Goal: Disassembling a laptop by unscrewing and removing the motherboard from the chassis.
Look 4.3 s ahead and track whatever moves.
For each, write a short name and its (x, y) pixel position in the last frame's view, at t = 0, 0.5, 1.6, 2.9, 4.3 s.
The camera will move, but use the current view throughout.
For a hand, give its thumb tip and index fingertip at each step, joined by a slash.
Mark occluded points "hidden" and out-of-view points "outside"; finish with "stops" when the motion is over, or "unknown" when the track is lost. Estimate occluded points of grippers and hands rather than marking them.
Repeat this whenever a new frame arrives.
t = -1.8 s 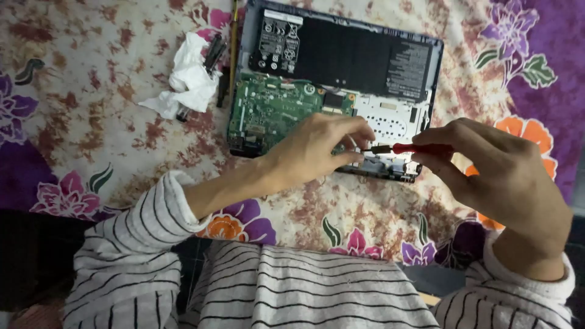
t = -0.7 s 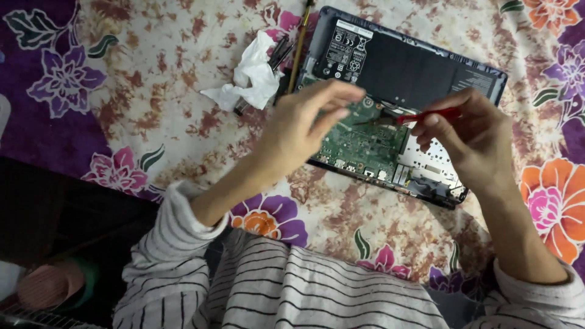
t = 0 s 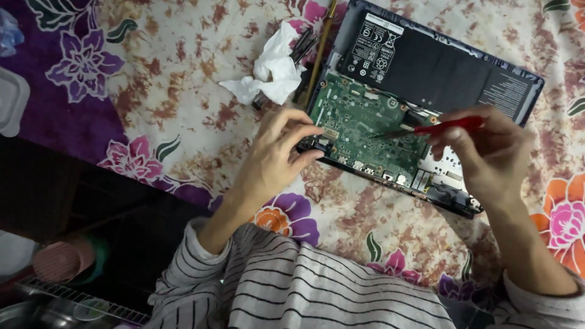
red-handled screwdriver: (430, 130) (385, 149) (405, 146) (415, 150) (418, 186)
left hand: (323, 156)/(317, 131) (327, 155)/(329, 141) (340, 159)/(337, 148) (336, 163)/(337, 153) (343, 163)/(343, 152)
right hand: (451, 129)/(445, 125) (398, 158)/(390, 143) (427, 148)/(417, 137) (423, 151)/(422, 144) (420, 201)/(418, 188)

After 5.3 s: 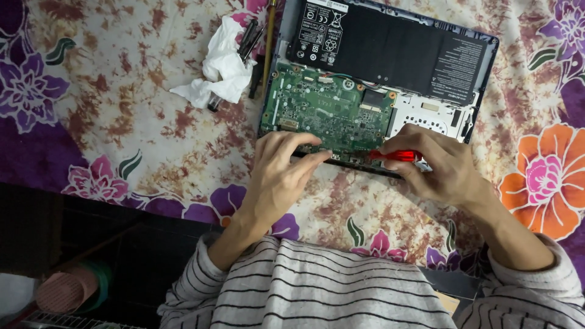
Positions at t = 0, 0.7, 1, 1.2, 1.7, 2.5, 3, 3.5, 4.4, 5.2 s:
red-handled screwdriver: (382, 155) (374, 171) (369, 183) (367, 188) (371, 189) (379, 179) (381, 153) (368, 152) (365, 158) (370, 153)
left hand: (319, 161)/(326, 148) (331, 167)/(337, 146) (338, 164)/(344, 148) (338, 162)/(344, 147) (338, 161)/(346, 148) (337, 161)/(343, 147) (341, 165)/(339, 144) (366, 159)/(376, 101) (381, 166)/(371, 143) (385, 159)/(374, 141)
right hand: (394, 164)/(391, 153) (394, 180)/(398, 185) (379, 196)/(366, 199) (379, 203)/(367, 205) (380, 204)/(372, 206) (385, 197)/(386, 186) (393, 167)/(394, 148) (375, 158)/(351, 155) (395, 161)/(362, 144) (379, 172)/(387, 156)

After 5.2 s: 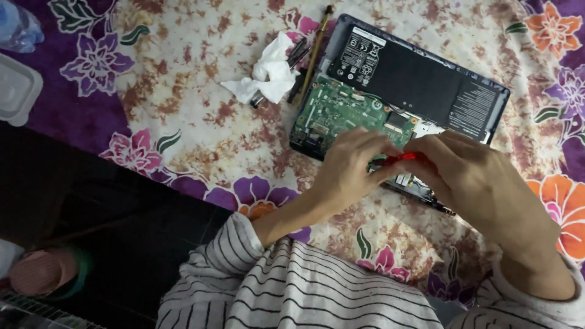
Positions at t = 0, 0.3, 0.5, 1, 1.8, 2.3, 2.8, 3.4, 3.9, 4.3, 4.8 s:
red-handled screwdriver: (395, 159) (394, 155) (402, 156) (398, 160) (401, 157) (408, 158) (427, 142) (430, 133) (437, 122) (430, 119) (463, 128)
left hand: (406, 169)/(398, 152) (392, 166)/(399, 147) (399, 171)/(401, 148) (398, 173)/(407, 143) (399, 172)/(398, 152) (368, 150)/(381, 140) (362, 142)/(367, 118) (329, 120)/(352, 96) (306, 140)/(298, 107) (312, 142)/(300, 110) (304, 123)/(304, 106)
right hand: (404, 172)/(413, 160) (416, 164)/(402, 163) (410, 165)/(419, 160) (411, 167)/(411, 154) (411, 169)/(405, 151) (426, 171)/(415, 154) (451, 149)/(451, 136) (447, 137)/(450, 127) (460, 125)/(459, 117) (448, 122)/(447, 115) (482, 129)/(481, 124)

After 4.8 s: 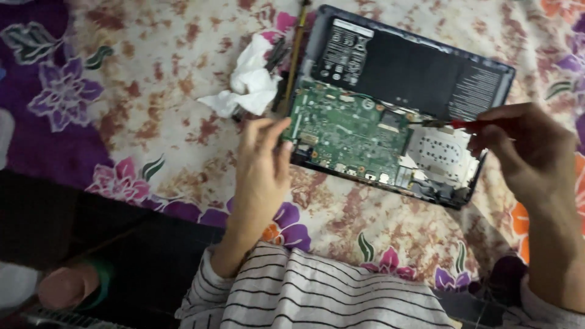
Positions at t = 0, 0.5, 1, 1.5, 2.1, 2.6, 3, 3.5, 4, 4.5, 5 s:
red-handled screwdriver: (463, 124) (473, 137) (464, 137) (421, 112) (295, 80) (274, 75) hidden hidden hidden hidden hidden
left hand: (287, 141)/(286, 119) (288, 135)/(301, 136) (328, 164)/(328, 95) (338, 113)/(345, 95) (274, 74)/(295, 79) (286, 84)/(275, 86) (316, 92)/(317, 84) (340, 93)/(338, 94) (337, 96)/(336, 95) (331, 90)/(332, 94) (328, 86)/(328, 93)
right hand: (483, 125)/(482, 119) (483, 144)/(488, 136) (475, 146)/(479, 138) (413, 116)/(422, 108) (289, 91)/(290, 84) (360, 94)/(358, 84) (359, 91)/(359, 87) (359, 87)/(359, 87) (357, 88)/(359, 88) (359, 95)/(362, 94) (358, 97)/(364, 98)

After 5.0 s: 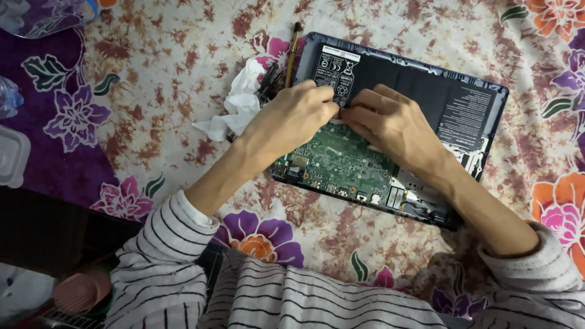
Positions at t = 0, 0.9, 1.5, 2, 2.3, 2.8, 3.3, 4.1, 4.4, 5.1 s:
left hand: (321, 108)/(320, 116) (322, 110)/(340, 92) (286, 98)/(294, 97) (302, 114)/(295, 102) (307, 128)/(300, 103) (289, 183)/(305, 101) (295, 178)/(305, 103) (293, 180)/(305, 103) (293, 179)/(305, 103) (294, 182)/(299, 105)
right hand: (347, 121)/(353, 122) (344, 116)/(345, 114) (357, 103)/(357, 100) (436, 136)/(429, 129) (411, 163)/(417, 151) (400, 183)/(409, 146) (404, 188)/(413, 158) (395, 209)/(405, 185) (395, 206)/(403, 185) (396, 207)/(409, 183)

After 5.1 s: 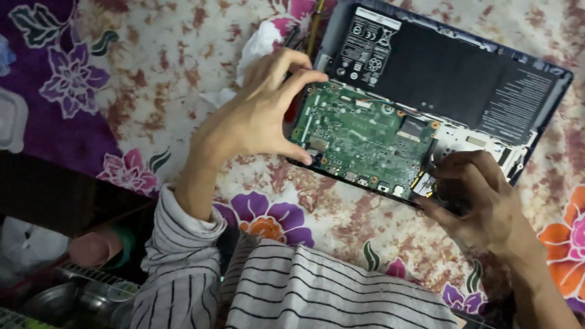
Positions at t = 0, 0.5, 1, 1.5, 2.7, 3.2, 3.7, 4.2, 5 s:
green laptop motherboard: (364, 140) (367, 138) (367, 139) (369, 138) (367, 140) (366, 138) (368, 137) (369, 137) (368, 154)
left hand: (310, 168)/(324, 81) (316, 161)/(313, 140) (314, 161)/(311, 152) (313, 188)/(310, 171) (307, 98)/(328, 79) (305, 99)/(328, 76) (310, 96)/(329, 71) (316, 107)/(328, 68) (321, 135)/(342, 99)
right hand: (420, 203)/(439, 178) (427, 194)/(439, 172) (428, 193)/(439, 172) (430, 195)/(441, 170) (408, 198)/(459, 157) (410, 198)/(451, 159) (410, 199)/(453, 159) (412, 205)/(454, 160) (422, 219)/(467, 175)

